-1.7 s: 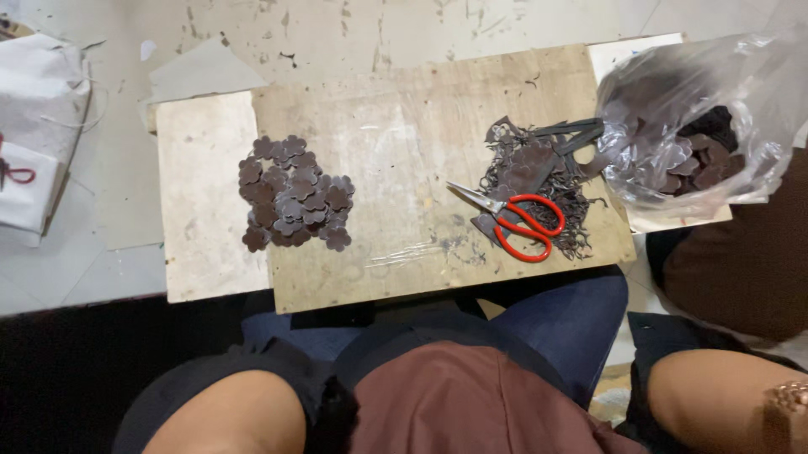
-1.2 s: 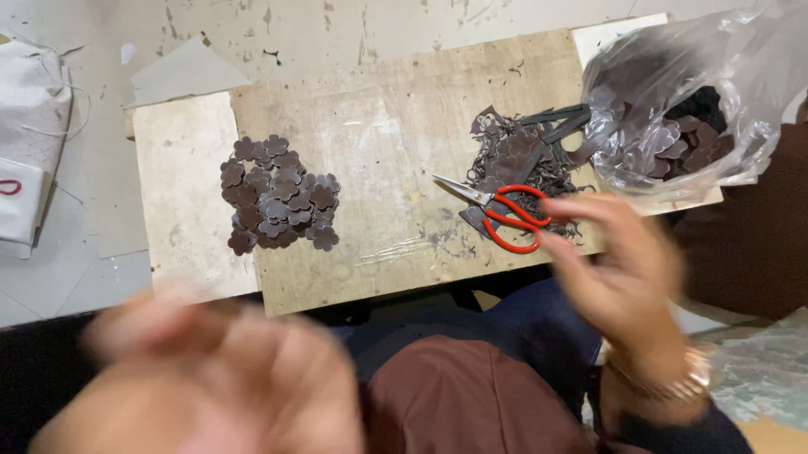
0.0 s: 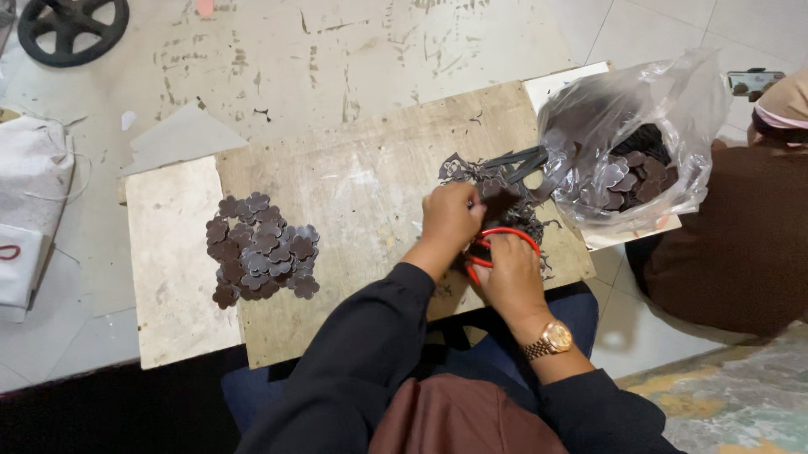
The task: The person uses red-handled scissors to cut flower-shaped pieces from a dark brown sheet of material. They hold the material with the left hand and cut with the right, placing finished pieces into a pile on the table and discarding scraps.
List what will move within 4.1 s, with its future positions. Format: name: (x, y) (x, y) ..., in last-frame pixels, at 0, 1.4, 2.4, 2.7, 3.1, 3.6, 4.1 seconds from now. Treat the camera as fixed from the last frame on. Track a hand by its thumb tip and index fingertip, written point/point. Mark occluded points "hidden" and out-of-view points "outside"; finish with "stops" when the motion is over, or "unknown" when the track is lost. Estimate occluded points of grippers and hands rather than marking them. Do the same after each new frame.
red-handled scissors: (486, 242) (461, 214) (468, 146) (478, 119) (465, 117) (443, 238) (442, 243)
dark brown sheet with flower outlines: (496, 194) (337, 184) (400, 133) (425, 93) (410, 89) (346, 147) (348, 150)
left hand: (486, 200)/(477, 194) (348, 203)/(360, 203) (394, 155)/(402, 149) (412, 125)/(422, 123) (407, 146)/(416, 137) (374, 180)/(370, 165) (392, 194)/(382, 169)
right hand: (476, 261)/(488, 238) (426, 229)/(436, 219) (434, 169)/(441, 152) (439, 137)/(445, 120) (430, 135)/(442, 119) (416, 255)/(420, 238) (429, 249)/(417, 249)

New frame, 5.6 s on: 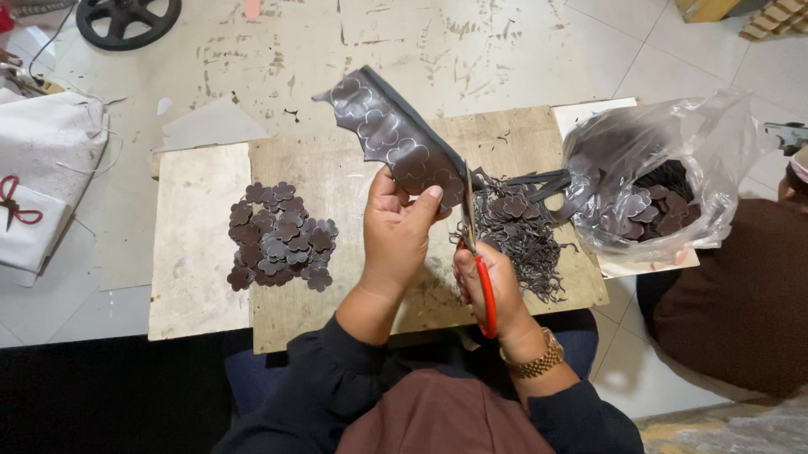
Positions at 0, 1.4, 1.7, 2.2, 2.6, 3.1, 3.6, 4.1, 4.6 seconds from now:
red-handled scissors: (475, 250) (476, 258) (475, 256) (468, 264) (464, 263) (458, 258) (462, 253) (468, 249) (458, 261)
dark brown sheet with flower outlines: (394, 139) (426, 144) (427, 141) (420, 142) (415, 138) (414, 140) (424, 151) (430, 165) (428, 197)
left hand: (434, 189)/(425, 162) (441, 215)/(447, 171) (436, 207)/(442, 168) (427, 187)/(432, 176) (424, 187)/(424, 169) (426, 186)/(418, 166) (435, 195)/(422, 171) (433, 197)/(437, 184) (417, 185)/(421, 188)
right hand: (462, 253)/(459, 273) (466, 262)/(460, 279) (464, 264)/(464, 284) (461, 281)/(446, 287) (453, 276)/(446, 282) (453, 258)/(449, 285) (456, 252)/(449, 282) (457, 249)/(456, 278) (449, 258)/(448, 286)

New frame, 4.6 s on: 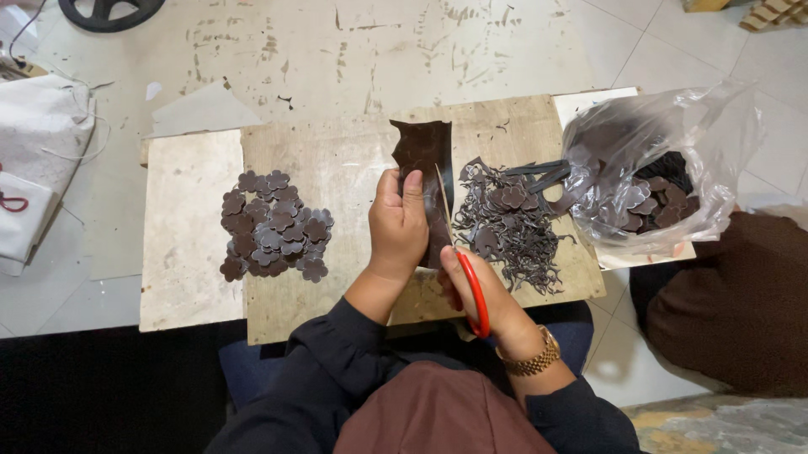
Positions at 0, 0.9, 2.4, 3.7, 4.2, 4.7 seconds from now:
red-handled scissors: (456, 252) (459, 244) (473, 235) (533, 174) (526, 194) (486, 239)
dark brown sheet with flower outlines: (427, 187) (429, 191) (450, 225) (442, 194) (419, 201) (382, 176)
left hand: (416, 174)/(420, 177) (417, 177)/(425, 178) (443, 184)/(438, 204) (450, 239)/(447, 237) (434, 204)/(441, 204) (402, 178)/(408, 179)
right hand: (447, 249)/(446, 278) (453, 241)/(453, 276) (470, 233)/(453, 273) (487, 190)/(477, 186) (483, 207)/(493, 198) (465, 251)/(463, 246)

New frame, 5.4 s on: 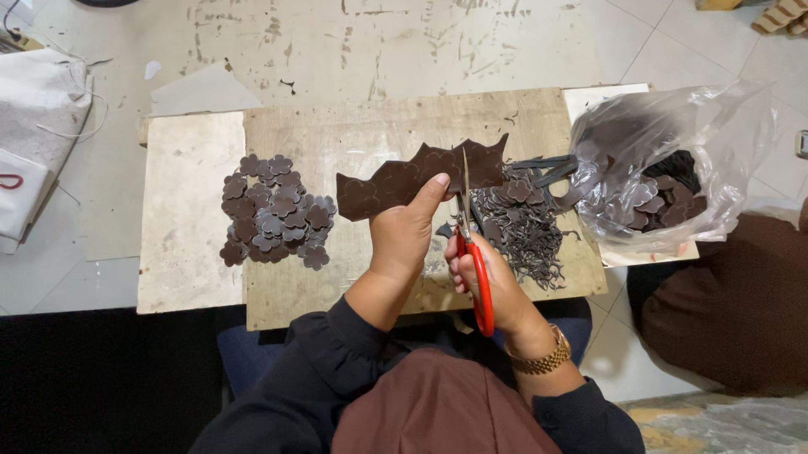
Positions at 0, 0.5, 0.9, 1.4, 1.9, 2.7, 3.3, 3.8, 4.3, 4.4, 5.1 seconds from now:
red-handled scissors: (468, 242) (466, 243) (463, 240) (470, 238) (471, 239) (474, 236) (489, 231) (541, 219) (463, 246) (458, 247) (466, 236)
dark brown sheet with flower outlines: (419, 178) (415, 180) (412, 181) (421, 187) (419, 184) (415, 191) (413, 187) (447, 198) (401, 160) (413, 163) (434, 172)
left hand: (439, 182)/(448, 191) (437, 181)/(446, 189) (433, 182)/(444, 190) (443, 190)/(450, 206) (442, 188)/(452, 203) (448, 193)/(456, 204) (454, 199)/(458, 206) (441, 194)/(449, 195) (405, 171)/(403, 163) (416, 174)/(414, 167) (438, 183)/(438, 175)
right hand: (463, 257)/(448, 258) (461, 252)/(453, 266) (454, 252)/(451, 267) (472, 243)/(457, 260) (471, 244)/(457, 262) (475, 239)/(461, 260) (482, 231)/(470, 254) (490, 228)/(507, 225) (438, 257)/(449, 260) (435, 260)/(442, 260) (459, 244)/(451, 261)

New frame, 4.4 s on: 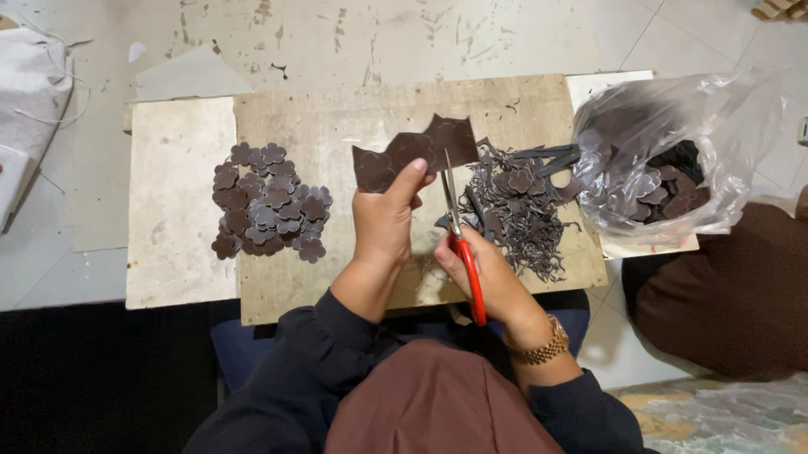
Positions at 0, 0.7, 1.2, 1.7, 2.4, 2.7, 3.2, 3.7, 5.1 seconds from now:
red-handled scissors: (460, 240) (468, 229) (463, 228) (465, 228) (467, 229) (467, 229) (468, 233) (480, 227) (463, 233)
dark brown sheet with flower outlines: (414, 153) (436, 162) (430, 163) (432, 170) (427, 178) (420, 177) (408, 177) (411, 180) (437, 171)
left hand: (417, 164)/(415, 156) (440, 173)/(439, 165) (437, 174)/(436, 165) (439, 178)/(439, 167) (441, 185)/(442, 174) (439, 184)/(442, 179) (426, 191)/(431, 187) (430, 196)/(436, 189) (436, 185)/(433, 181)
right hand: (436, 253)/(443, 253) (461, 236)/(452, 254) (457, 234)/(453, 258) (463, 229)/(454, 256) (465, 230)/(452, 257) (465, 230)/(455, 259) (461, 237)/(460, 260) (467, 230)/(462, 251) (455, 246)/(450, 256)

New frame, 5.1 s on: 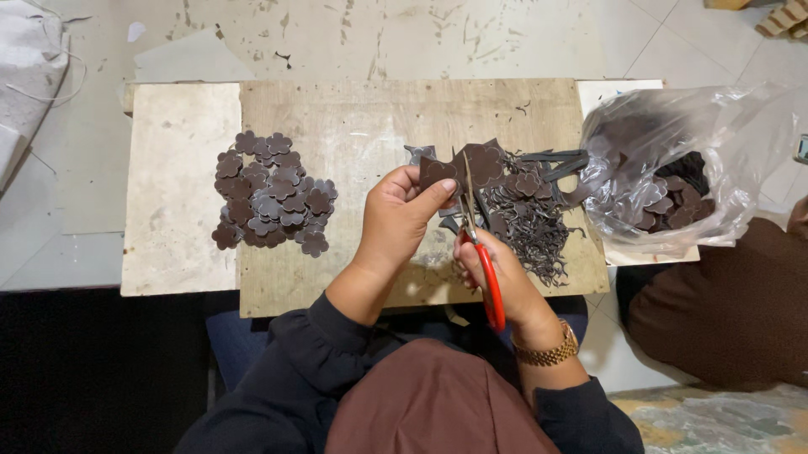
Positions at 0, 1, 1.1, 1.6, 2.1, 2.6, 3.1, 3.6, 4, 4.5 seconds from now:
red-handled scissors: (471, 235) (471, 236) (471, 236) (471, 236) (473, 219) (441, 238) (437, 240) (442, 242) (447, 239) (453, 239)
dark brown sheet with flower outlines: (449, 170) (438, 181) (434, 183) (430, 183) (423, 171) (412, 173) (407, 176) (411, 175) (419, 176) (427, 179)
left hand: (447, 185)/(444, 181) (447, 192)/(444, 188) (444, 196)/(442, 192) (423, 187)/(431, 189) (427, 186)/(429, 183) (418, 186)/(419, 187) (413, 187)/(415, 192) (416, 186)/(417, 188) (424, 186)/(422, 179) (430, 192)/(426, 184)
right hand: (463, 247)/(456, 256) (464, 240)/(464, 262) (462, 244)/(462, 263) (449, 248)/(457, 256) (452, 241)/(468, 225) (440, 263)/(420, 252) (440, 251)/(419, 260) (439, 257)/(429, 268) (435, 258)/(432, 262) (454, 245)/(441, 266)

